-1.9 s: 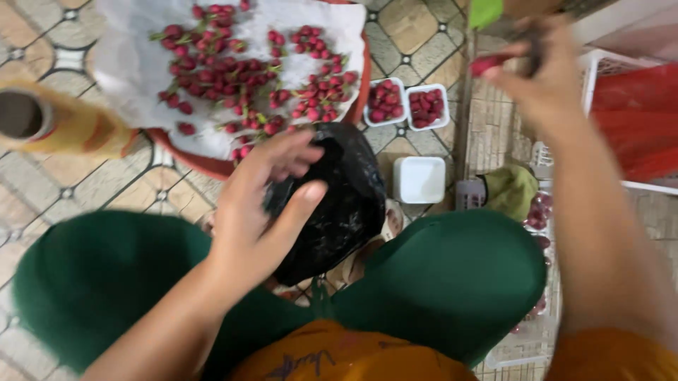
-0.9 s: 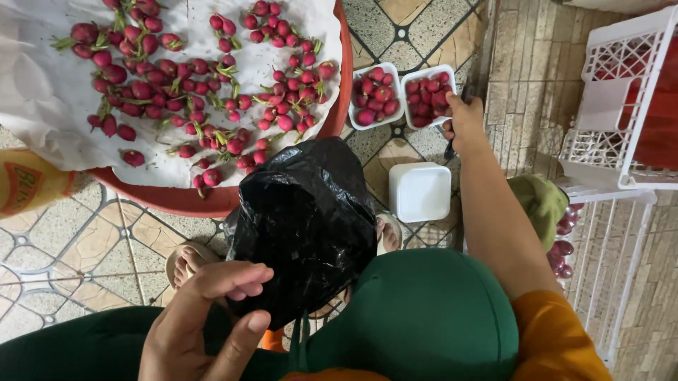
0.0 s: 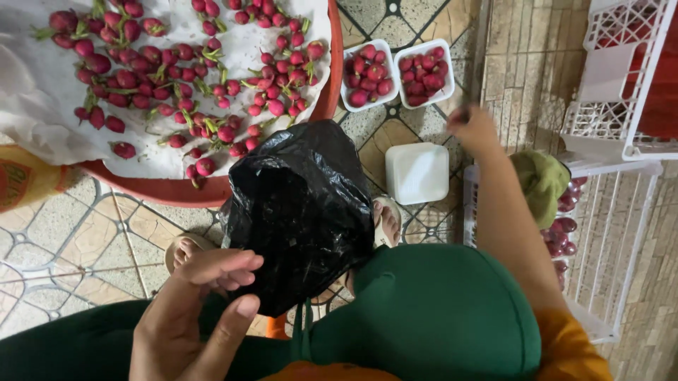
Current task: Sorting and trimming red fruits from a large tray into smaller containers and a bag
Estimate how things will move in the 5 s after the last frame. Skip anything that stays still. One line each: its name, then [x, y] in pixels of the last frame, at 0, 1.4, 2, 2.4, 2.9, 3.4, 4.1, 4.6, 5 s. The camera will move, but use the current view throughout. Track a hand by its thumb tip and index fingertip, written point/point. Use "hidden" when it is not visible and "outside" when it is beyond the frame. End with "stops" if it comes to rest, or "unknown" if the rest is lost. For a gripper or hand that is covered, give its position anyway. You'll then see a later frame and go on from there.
black utility knife: [461, 116] [439, 154] [456, 149] [439, 118] [429, 132] [448, 125] [464, 123] [476, 106] [538, 222]
white foam tray: [420, 173] [429, 189] [428, 184] [397, 137] [391, 147] [382, 137] stops
stack of white foam trays: [414, 176] [414, 176] [422, 195] stops
red radish: hidden hidden hidden hidden hidden hidden hidden [156, 21] [198, 287]
left hand: [250, 296]/[248, 256] [276, 296]/[276, 255] [278, 285]/[277, 250] [286, 283]/[285, 249] [279, 284]/[276, 251] [236, 222]/[242, 214] [144, 40]/[159, 30] [149, 35]/[171, 18] [190, 306]/[198, 262]
right hand: [446, 129]/[450, 121] [450, 166]/[440, 155] [461, 168]/[455, 152] [433, 139]/[437, 135] [423, 151]/[425, 149] [431, 138]/[436, 133] [448, 130]/[452, 120] [457, 116]/[469, 106] [503, 264]/[501, 184]

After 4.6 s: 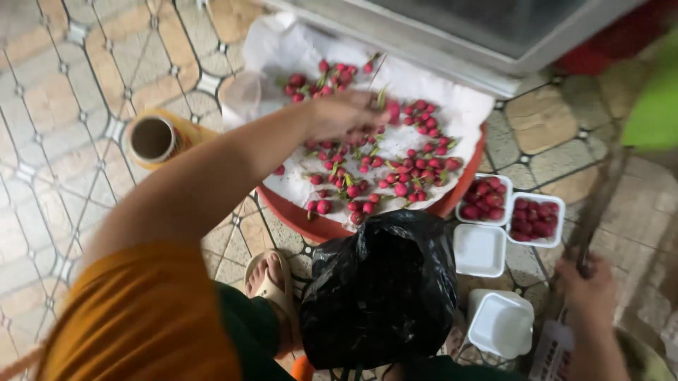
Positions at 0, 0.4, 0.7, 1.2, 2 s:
black utility knife: [584, 261] outside outside outside outside
red radish: [391, 110] [409, 287] [402, 337] [377, 343] [381, 352]
left hand: [389, 117]/[394, 110] [406, 297]/[411, 271] [408, 363]/[417, 321] [383, 367]/[390, 324] [391, 372]/[391, 341]
right hand: [563, 262]/[576, 259] outside/[660, 326] outside outside/[403, 355] outside/[415, 349]

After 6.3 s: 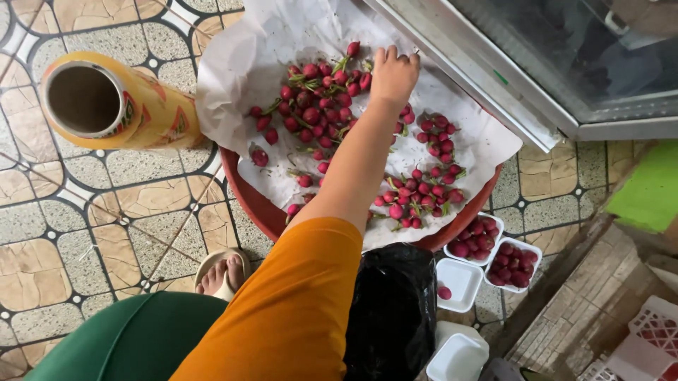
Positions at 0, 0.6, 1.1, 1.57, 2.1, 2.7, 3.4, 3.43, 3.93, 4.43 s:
small red radish: hidden hidden [417, 347] outside outside outside outside outside outside [460, 373]
left hand: [402, 72]/[406, 66] [421, 191]/[427, 206] outside outside outside outside outside outside outside outside

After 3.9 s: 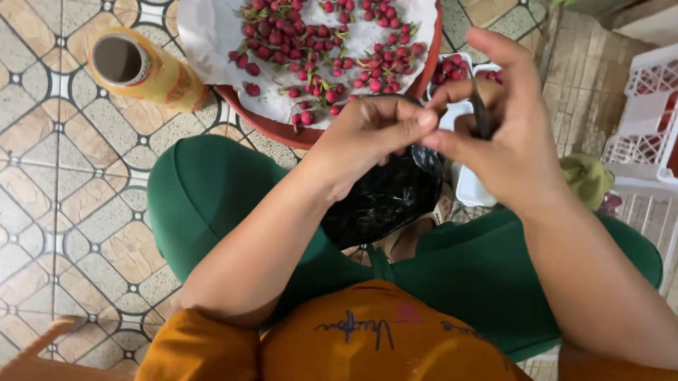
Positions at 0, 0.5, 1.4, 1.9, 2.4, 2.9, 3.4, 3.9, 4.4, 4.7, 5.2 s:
black utility knife: [480, 114] hidden hidden hidden [490, 147] [432, 179] [417, 174] [416, 169] [420, 172] [422, 168] [452, 185]
small red radish: [429, 120] [439, 123] [448, 126] stops
red radish: hidden hidden hidden hidden outside [423, 153] [403, 168] [402, 166] [406, 170] [411, 179] [397, 173]
left hand: [431, 118]/[425, 133] [428, 131]/[433, 127] [323, 17]/[322, 11] [322, 24]/[322, 23] outside [419, 162]/[412, 132] [405, 169]/[407, 138] [403, 169]/[401, 137] [404, 172]/[402, 141] [405, 182]/[404, 151] [396, 172]/[397, 136]
right hand: [423, 135]/[470, 42] [459, 102]/[471, 87] unknown

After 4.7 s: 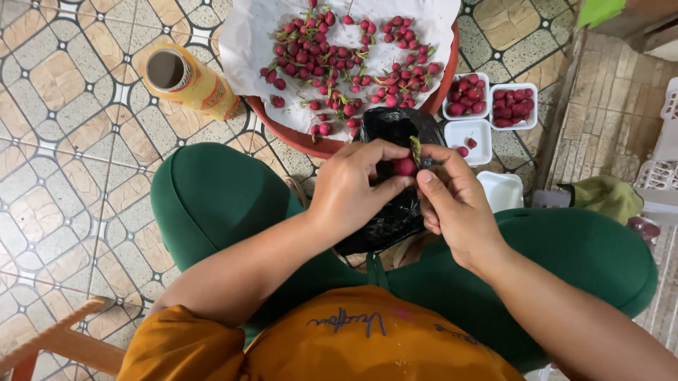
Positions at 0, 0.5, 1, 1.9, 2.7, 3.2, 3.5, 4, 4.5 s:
black utility knife: [425, 166] [452, 182] [531, 83] [466, 144] [497, 145] [487, 144] [491, 148] [531, 147] [416, 189]
red radish: [404, 165] [387, 155] [471, 97] [460, 142] [454, 149] stops
red radish: hidden hidden hidden hidden hidden hidden [349, 46] [385, 126] [402, 162]
left hand: [407, 177]/[407, 148] [394, 163]/[400, 133] [382, 147]/[350, 92] [386, 173]/[388, 176] [346, 35]/[346, 33] [345, 35]/[341, 30] [351, 32]/[355, 29] [387, 119]/[387, 98] [401, 175]/[394, 150]
right hand: [424, 174]/[418, 152] [417, 191]/[450, 133] [488, 111]/[504, 54] [462, 150]/[464, 133] [488, 150]/[493, 146] [480, 151]/[479, 153] [482, 151]/[484, 149] [529, 110]/[518, 84] [424, 200]/[422, 172]

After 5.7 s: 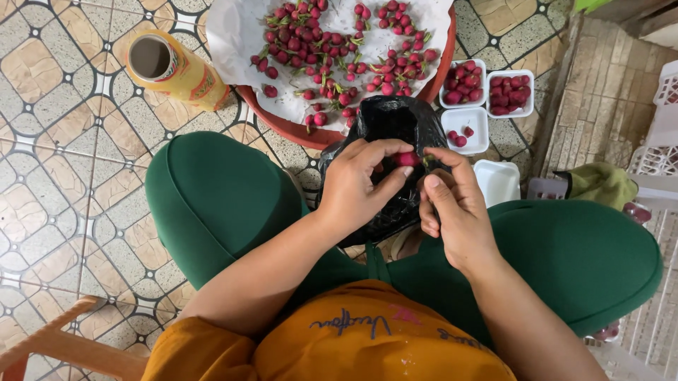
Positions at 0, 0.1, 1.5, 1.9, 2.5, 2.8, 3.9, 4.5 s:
black utility knife: [431, 185] [435, 191] [485, 111] [500, 119] [565, 151] [544, 119] [508, 123] [452, 176]
red radish: [407, 159] [409, 162] hidden [452, 119] stops
round red radish: hidden hidden hidden hidden hidden hidden outside [423, 139]
left hand: [409, 167]/[409, 143] [410, 169]/[411, 147] [409, 165]/[412, 159] [425, 172]/[427, 163] outside [284, 51]/[284, 58] outside [424, 155]/[425, 119]
right hand: [432, 179]/[430, 151] [435, 176]/[430, 151] [465, 107]/[481, 105] [475, 111]/[494, 105] [600, 57]/[584, 63] [600, 21]/[577, 30] [507, 92]/[496, 66] [457, 179]/[447, 152]

